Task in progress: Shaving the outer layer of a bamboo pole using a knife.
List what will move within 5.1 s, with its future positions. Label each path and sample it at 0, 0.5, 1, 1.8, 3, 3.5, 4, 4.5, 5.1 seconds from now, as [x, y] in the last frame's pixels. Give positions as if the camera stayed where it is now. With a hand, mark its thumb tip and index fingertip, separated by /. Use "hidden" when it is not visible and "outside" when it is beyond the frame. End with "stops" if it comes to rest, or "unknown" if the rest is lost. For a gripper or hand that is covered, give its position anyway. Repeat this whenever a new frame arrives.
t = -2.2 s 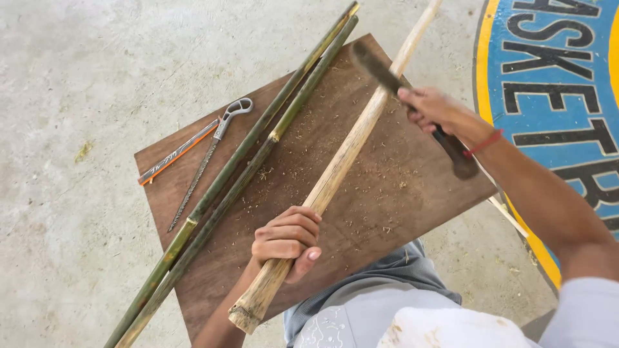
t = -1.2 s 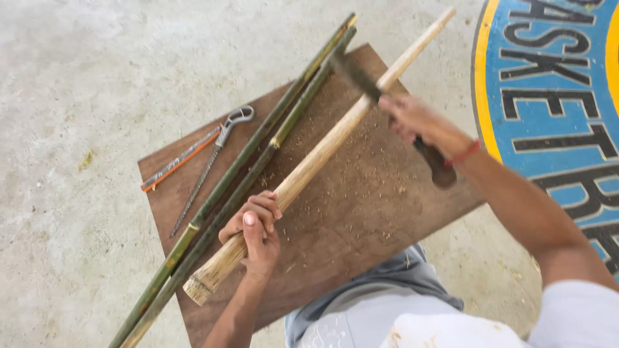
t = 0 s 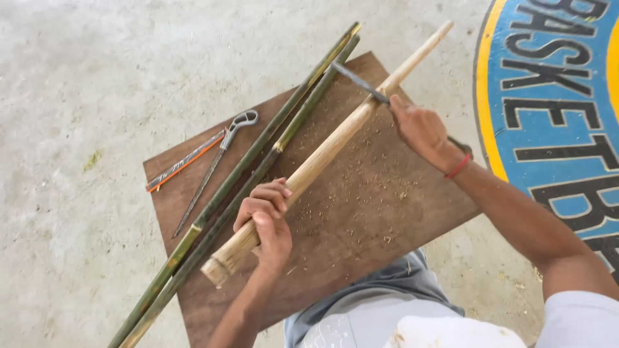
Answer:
pale shaved bamboo pole: [330, 149] [346, 149] [344, 163] [353, 165] [337, 153] [339, 164] [340, 154] [349, 164] [350, 147]
large knife with dark handle: [400, 108] [412, 105] [391, 132] [412, 116] [402, 113] [405, 126] [408, 118] [396, 134] [419, 103]
left hand: [256, 207]/[269, 212] [300, 235]/[297, 242] [306, 259]/[299, 262] [343, 282]/[300, 277] [271, 236]/[281, 248] [281, 243]/[282, 253] [289, 244]/[286, 252] [315, 269]/[299, 274] [289, 247]/[289, 256]
right hand: [395, 110]/[399, 106] [405, 107]/[409, 102] [398, 126]/[401, 123] [409, 117]/[415, 115] [403, 115]/[406, 112] [401, 127]/[409, 127] [409, 123]/[411, 113] [399, 136]/[401, 132] [409, 91]/[409, 100]

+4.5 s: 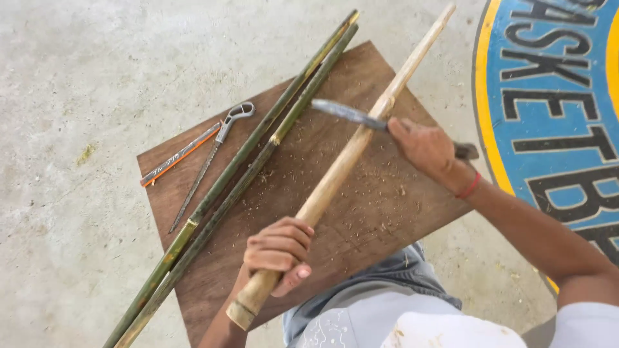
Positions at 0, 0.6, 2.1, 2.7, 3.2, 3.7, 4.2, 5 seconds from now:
pale shaved bamboo pole: [347, 159] [349, 142] [348, 168] [353, 156] [342, 151] [338, 150] [338, 160] [337, 149]
large knife with dark handle: [395, 129] [418, 97] [413, 118] [409, 129] [417, 103] [414, 107] [412, 110] [424, 108]
left hand: [313, 267]/[297, 271] [287, 244]/[287, 253] [315, 263]/[299, 274] [316, 257]/[303, 267] [282, 233]/[285, 245] [267, 234]/[274, 249] [274, 241]/[275, 254] [237, 221]/[254, 242]
right hand: [397, 131]/[399, 127] [408, 85]/[407, 94] [403, 99]/[407, 107] [393, 113]/[390, 122] [403, 88]/[408, 99] [403, 94]/[406, 106] [398, 91]/[402, 104] [403, 97]/[407, 109]

